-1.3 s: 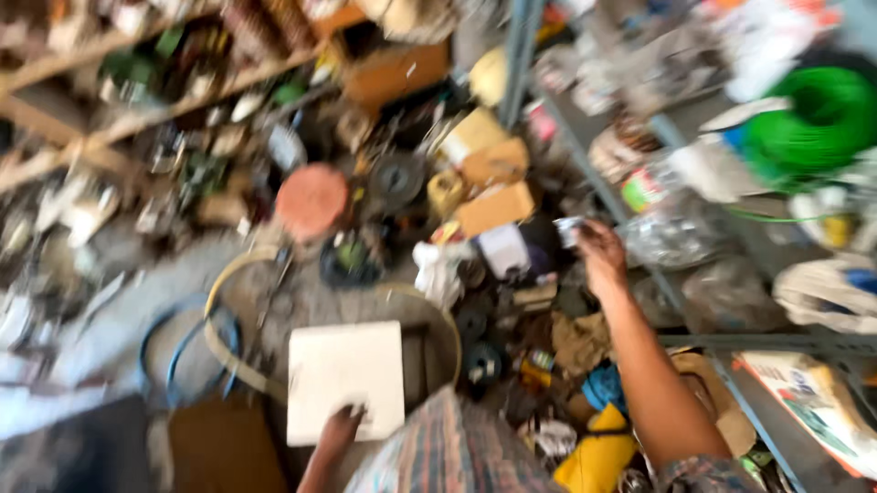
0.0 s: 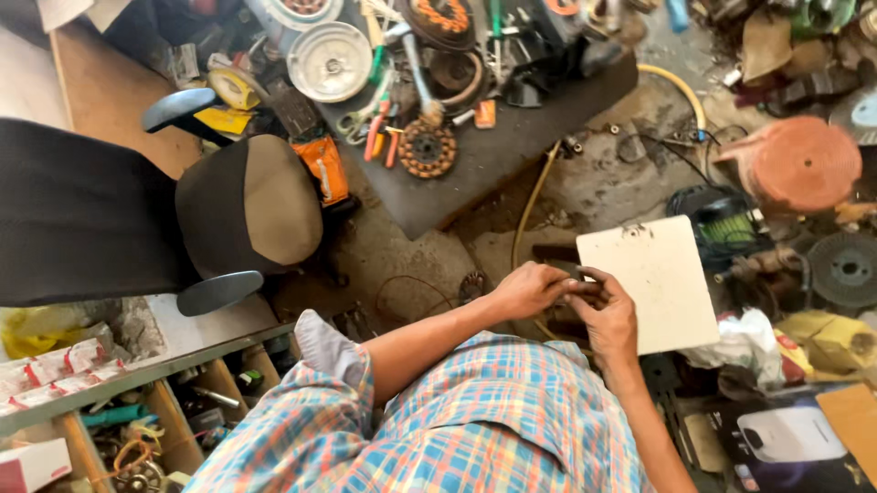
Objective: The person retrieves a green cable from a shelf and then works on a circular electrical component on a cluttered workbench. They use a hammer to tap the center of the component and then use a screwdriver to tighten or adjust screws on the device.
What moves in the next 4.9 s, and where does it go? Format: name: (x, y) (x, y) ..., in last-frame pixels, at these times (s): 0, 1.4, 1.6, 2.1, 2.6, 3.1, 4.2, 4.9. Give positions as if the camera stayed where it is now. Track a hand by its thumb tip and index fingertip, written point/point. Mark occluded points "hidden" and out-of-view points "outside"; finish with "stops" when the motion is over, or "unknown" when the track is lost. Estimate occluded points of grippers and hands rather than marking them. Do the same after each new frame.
round cream and silver fan motor cover: (330, 62) (330, 62) (330, 62) (179, 21) (179, 17) outside outside outside
wooden-handled hammer: (414, 66) (414, 66) (414, 66) (414, 66) (414, 66) (380, 62) (374, 79) (328, 92)
small steel ball bearing: (585, 285) (206, 118) (211, 92) (216, 41) (193, 27) (163, 9) outside outside
left hand: (573, 285)/(567, 288) (200, 104)/(218, 123) (198, 113)/(196, 118) (189, 66)/(193, 65) (169, 49)/(179, 33) (124, 35)/(155, 29) outside outside
right hand: (569, 297)/(580, 269) (195, 113)/(196, 103) (212, 89)/(213, 83) (213, 36)/(219, 33) (192, 22)/(203, 20) outside outside outside

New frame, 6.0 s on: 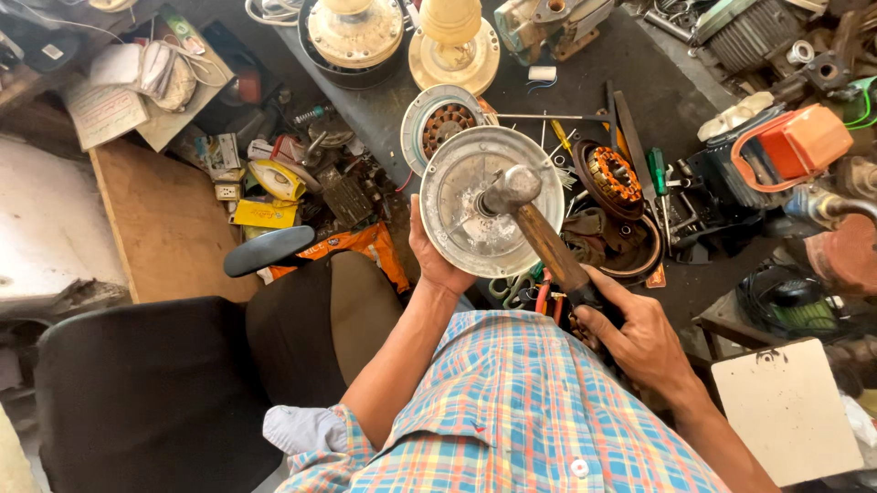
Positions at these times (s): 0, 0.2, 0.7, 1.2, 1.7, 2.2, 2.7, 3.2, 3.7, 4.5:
round cream and silver fan motor cover: (489, 201) (488, 195) (487, 204) (546, 207) (682, 174) (708, 177) (703, 171) (696, 207) (681, 202) (680, 209)
wooden-handled hammer: (548, 246) (571, 253) (617, 269) (729, 355) (667, 337) (664, 340) (660, 344) stops
small steel ball bearing: (485, 204) (488, 197) (488, 203) (547, 205) (683, 171) (707, 172) (701, 165) (699, 202) (682, 201) (683, 209)
left hand: (412, 196)/(464, 171) (412, 191)/(465, 167) (413, 193)/(461, 170) (482, 170)/(529, 165) (640, 115)/(680, 138) (670, 113)/(707, 141) (662, 106)/(707, 134) (662, 142)/(701, 172) (656, 140)/(677, 166) (666, 145)/(678, 171)
right hand: (580, 310)/(584, 264) (591, 320)/(593, 270) (635, 332)/(630, 292) (702, 369)/(719, 366) (646, 353)/(676, 350) (666, 325)/(681, 325) (775, 274)/(759, 286) (797, 254)/(772, 277) (688, 305)/(684, 318) (791, 336)/(793, 337)

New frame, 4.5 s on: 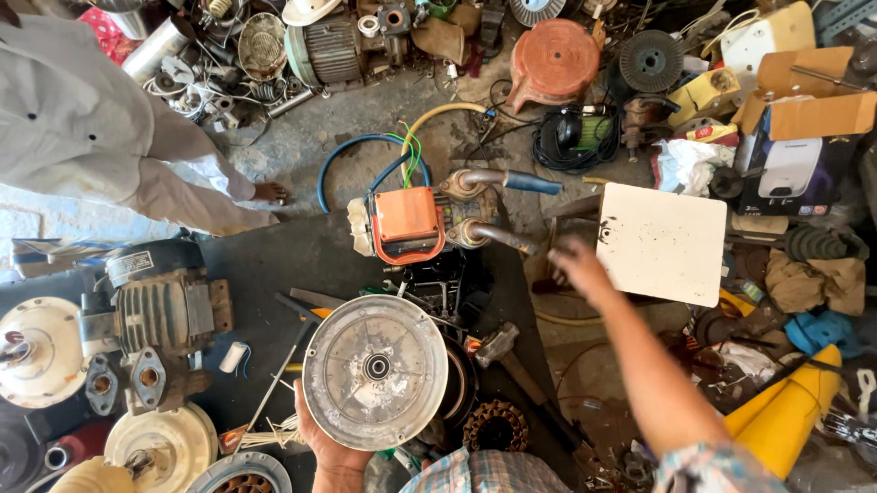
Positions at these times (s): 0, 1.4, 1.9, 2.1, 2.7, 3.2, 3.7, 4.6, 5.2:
round cream and silver fan motor cover: (375, 370) outside outside outside outside outside outside outside outside
wooden-handled hammer: (529, 386) (529, 386) (529, 386) (529, 386) (529, 386) (519, 375) (509, 346) outside outside
small steel ball bearing: (377, 366) outside outside outside outside outside outside outside outside
left hand: (298, 384)/(338, 352) outside outside outside outside outside outside outside outside
right hand: (551, 254)/(555, 241) (552, 408)/(551, 376) (549, 398)/(557, 396) (550, 402)/(557, 404) (548, 407)/(557, 408) (534, 408)/(534, 383) (510, 376)/(512, 335) outside outside

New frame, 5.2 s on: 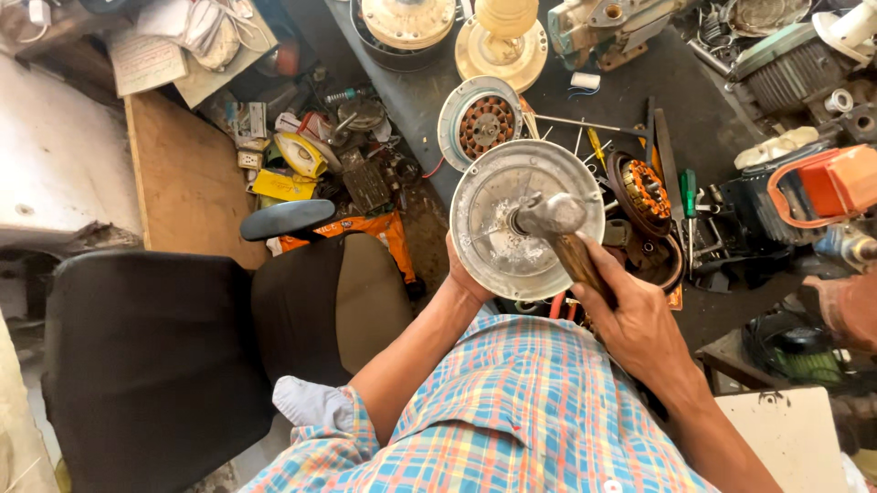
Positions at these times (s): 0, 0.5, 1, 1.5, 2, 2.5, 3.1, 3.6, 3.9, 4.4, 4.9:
round cream and silver fan motor cover: (526, 219) (526, 217) (528, 215) (529, 212) (545, 214) (538, 216) (536, 223) (535, 216) (534, 214) (537, 218) (539, 221)
wooden-handled hammer: (580, 264) (589, 270) (621, 265) (613, 277) (600, 271) (598, 268) (599, 275) (615, 266) (621, 267) (599, 267) (606, 270)
right hand: (582, 289)/(592, 241) (587, 293)/(598, 242) (607, 284)/(624, 230) (606, 296)/(619, 247) (599, 292)/(614, 245) (596, 288)/(611, 244) (599, 300)/(608, 254) (612, 286)/(622, 242) (620, 287)/(629, 240) (602, 292)/(612, 247) (599, 292)/(616, 241)

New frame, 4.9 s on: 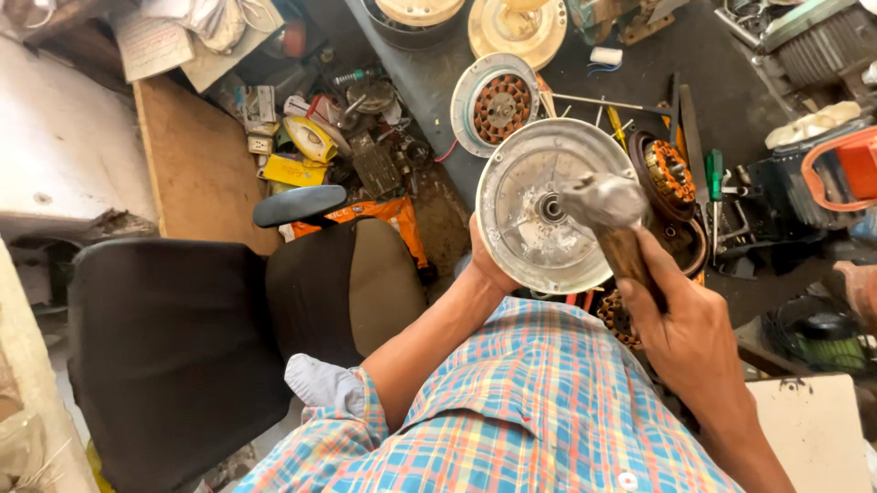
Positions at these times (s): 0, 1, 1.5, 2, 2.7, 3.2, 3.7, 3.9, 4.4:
round cream and silver fan motor cover: (556, 207) (482, 225) (487, 233) (516, 229) (545, 225) (541, 154) (530, 103) stops
wooden-handled hammer: (626, 260) (709, 282) (696, 343) (698, 332) stops
small steel ball bearing: (552, 208) (481, 225) (486, 234) (514, 228) hidden hidden hidden hidden hidden
fan motor housing with copper stator and shaft: (497, 105) (497, 105) (497, 105) (497, 105) (497, 105) (497, 105) (518, 74) (519, 76) (520, 85)
left hand: (498, 192)/(543, 182) (412, 208)/(465, 185) (419, 215)/(474, 199) (448, 205)/(504, 196) (512, 222)/(502, 192) (511, 165)/(487, 144) (504, 130)/(476, 58) (501, 133)/(478, 61) (495, 142)/(475, 73)
right hand: (619, 283)/(639, 230) (696, 297)/(721, 264) (684, 358)/(715, 341) (679, 310)/(711, 282) (593, 236)/(595, 212) (580, 151)/(590, 128) (565, 92)/(574, 73) (565, 97)/(575, 76) (526, 110)/(573, 75)

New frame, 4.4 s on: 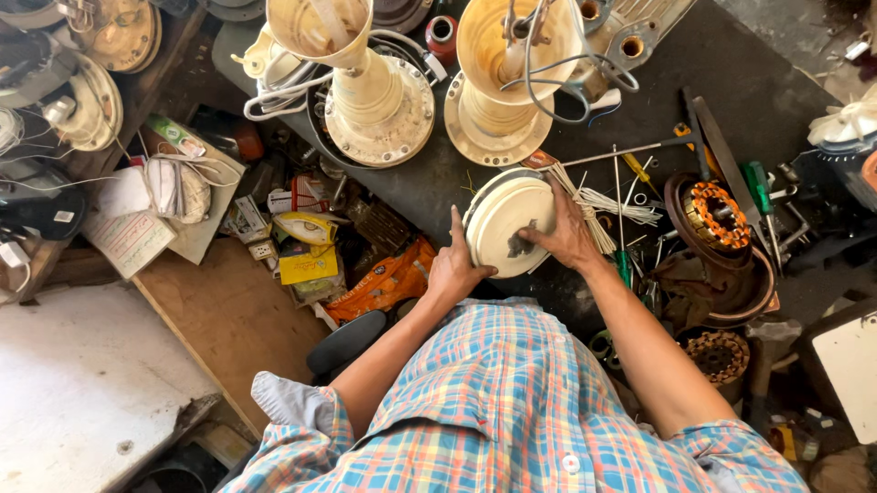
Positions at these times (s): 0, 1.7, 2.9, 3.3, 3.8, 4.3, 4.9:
round cream and silver fan motor cover: (514, 227) (527, 220) (546, 256) (547, 263) (549, 267) (549, 265) (542, 262)
wooden-handled hammer: (765, 373) (765, 373) (765, 373) (765, 373) (759, 393) (722, 421) (577, 341)
left hand: (494, 272)/(448, 206) (492, 253)/(483, 203) (514, 296)/(492, 214) (524, 286)/(505, 216) stops
right hand: (517, 235)/(551, 174) (508, 224)/(525, 150) (559, 285)/(591, 215) (557, 290)/(602, 226) (741, 412)/(783, 402) (703, 422)/(691, 437) (566, 350)/(545, 363)

